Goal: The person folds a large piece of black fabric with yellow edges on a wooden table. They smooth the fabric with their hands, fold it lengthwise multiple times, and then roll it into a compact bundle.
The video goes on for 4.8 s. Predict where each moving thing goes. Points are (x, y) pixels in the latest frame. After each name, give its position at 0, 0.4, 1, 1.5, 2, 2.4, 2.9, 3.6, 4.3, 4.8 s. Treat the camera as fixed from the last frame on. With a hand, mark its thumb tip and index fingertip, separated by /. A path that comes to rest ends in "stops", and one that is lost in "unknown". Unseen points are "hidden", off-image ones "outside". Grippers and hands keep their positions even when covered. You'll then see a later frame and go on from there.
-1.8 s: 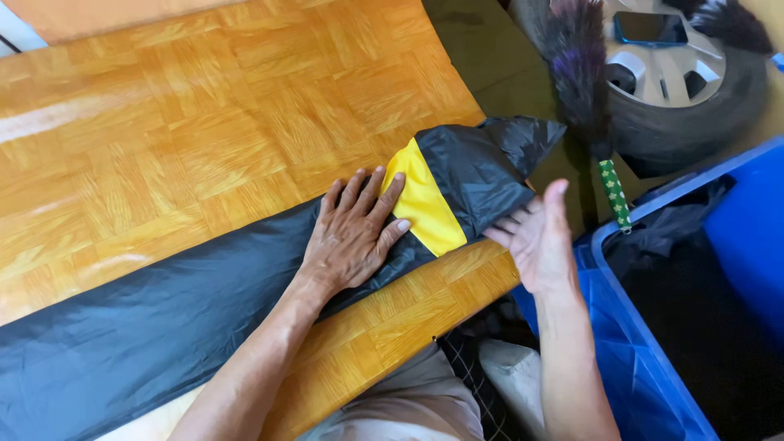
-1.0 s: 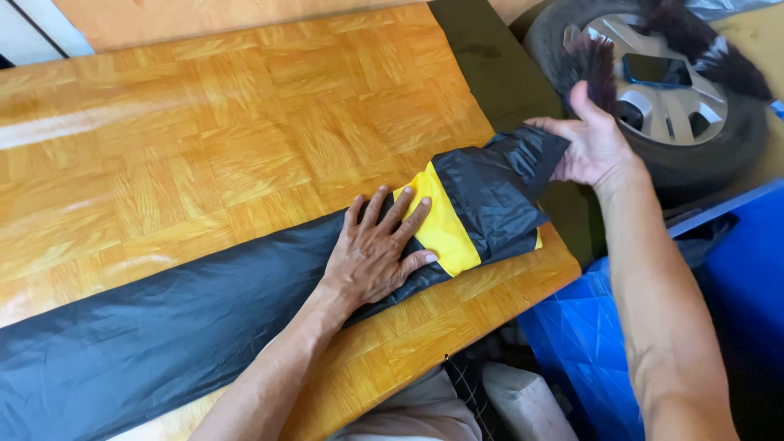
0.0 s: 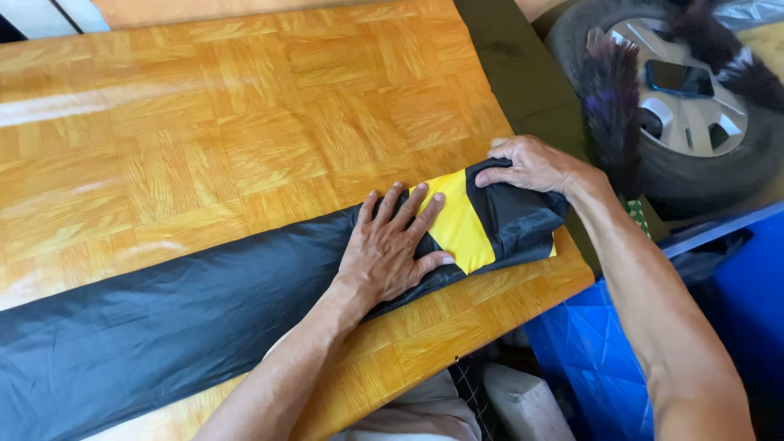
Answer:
long black fabric with yellow panel: (245, 301) (243, 302) (246, 299) (247, 298) (246, 301) (246, 298) (248, 298) (245, 299) (221, 312) (254, 302)
left hand: (453, 261)/(442, 198) (460, 279)/(445, 203) (459, 278)/(444, 204) (458, 280)/(444, 207) (458, 279)/(446, 205) (457, 279)/(445, 206) (457, 279)/(444, 207) (456, 280)/(443, 205) (447, 275)/(419, 185) (301, 317)/(247, 258)
right hand: (475, 184)/(499, 178) (477, 187)/(483, 131) (432, 235)/(459, 172) (451, 228)/(489, 164) (455, 226)/(488, 163) (428, 234)/(450, 166) (453, 235)/(478, 169) (435, 236)/(450, 181) (419, 248)/(429, 181) (406, 247)/(410, 194)

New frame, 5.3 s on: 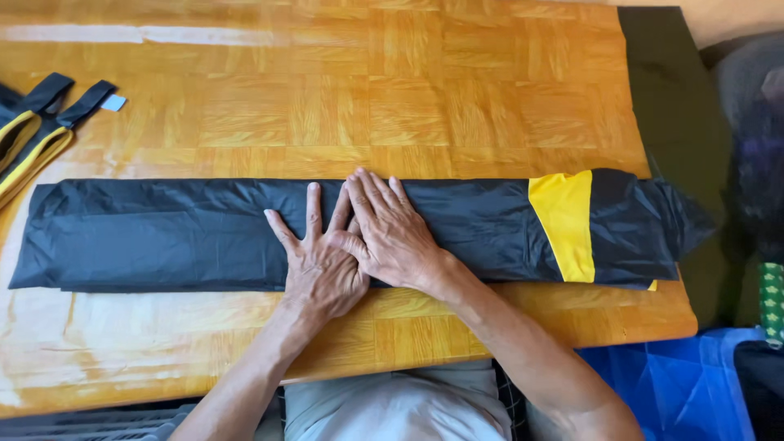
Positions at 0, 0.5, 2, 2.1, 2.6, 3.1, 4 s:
long black fabric with yellow panel: (355, 233) (344, 235) (332, 235) (330, 235) (315, 239) (317, 235) (333, 233)
left hand: (371, 251)/(368, 198) (383, 250)/(372, 198) (258, 216)/(207, 173) (256, 215)/(203, 173) (207, 218)/(159, 176) (206, 224)/(114, 169) (438, 266)/(437, 189)
right hand: (329, 240)/(348, 178) (448, 229)/(483, 177) (429, 263)/(452, 191) (429, 262)/(452, 192) (431, 266)/(454, 193) (431, 266)/(451, 191) (426, 260)/(457, 183)

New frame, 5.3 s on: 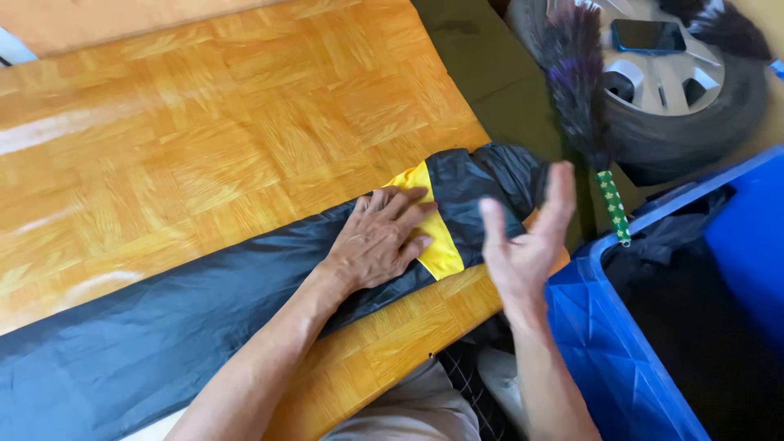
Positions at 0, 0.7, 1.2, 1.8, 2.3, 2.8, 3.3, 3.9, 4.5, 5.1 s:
long black fabric with yellow panel: (233, 304) (222, 311) (222, 313) (214, 319) (211, 319) (207, 321) (203, 318) (198, 323) (191, 326) (220, 307)
left hand: (426, 244)/(433, 211) (434, 259)/(439, 212) (437, 261)/(442, 212) (376, 201)/(401, 173) (390, 200)/(390, 162) (379, 197)/(387, 163) (383, 196)/(381, 156) (381, 200)/(355, 183) (386, 204)/(384, 195) (424, 245)/(442, 206)
right hand: (485, 201)/(559, 161) (446, 213)/(469, 195) (570, 191)/(515, 179) (429, 264)/(417, 202) (406, 204)/(430, 153) (346, 268)/(376, 187) (366, 209)/(381, 167) (359, 238)/(384, 172) (349, 273)/(393, 183) (495, 197)/(512, 174)

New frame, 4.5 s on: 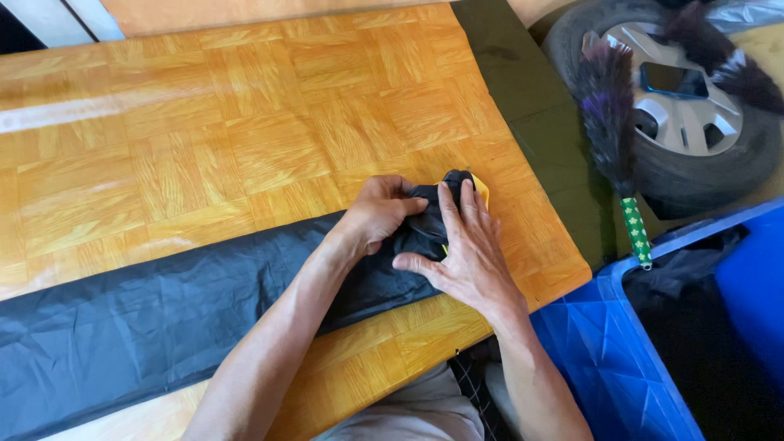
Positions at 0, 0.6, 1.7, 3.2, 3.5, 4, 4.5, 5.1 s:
long black fabric with yellow panel: (243, 295) (263, 284) (241, 296) (225, 304) (236, 292) (224, 307) (209, 317) (204, 319)
left hand: (430, 206)/(428, 197) (462, 247)/(483, 213) (402, 229)/(400, 205) (400, 266)/(384, 246) (327, 304)/(293, 234) (258, 342)/(179, 276) (165, 341)/(31, 313) (73, 348)/outside
right hand: (394, 263)/(441, 185) (527, 212)/(545, 193) (414, 274)/(424, 204) (390, 231)/(412, 183) (385, 235)/(413, 186) (377, 247)/(409, 184) stops

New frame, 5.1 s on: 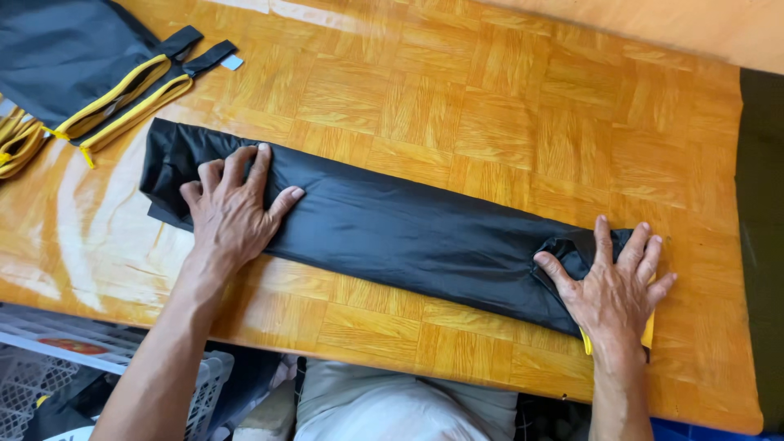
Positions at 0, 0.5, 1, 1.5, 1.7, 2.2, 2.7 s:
long black fabric with yellow panel: (382, 228) (406, 234) (394, 228) (397, 230) (391, 228) (390, 228) (371, 223)
left hand: (300, 193)/(267, 148) (311, 190)/(276, 145) (555, 286)/(575, 247) (552, 279)/(571, 249) (545, 270)/(570, 246) (543, 270)/(567, 243) (476, 191)/(513, 178)
right hand: (540, 259)/(604, 220) (541, 258)/(606, 219) (551, 261)/(620, 218) (648, 286)/(701, 277) (655, 302)/(663, 284) (582, 299)/(610, 289) (525, 330)/(538, 264)

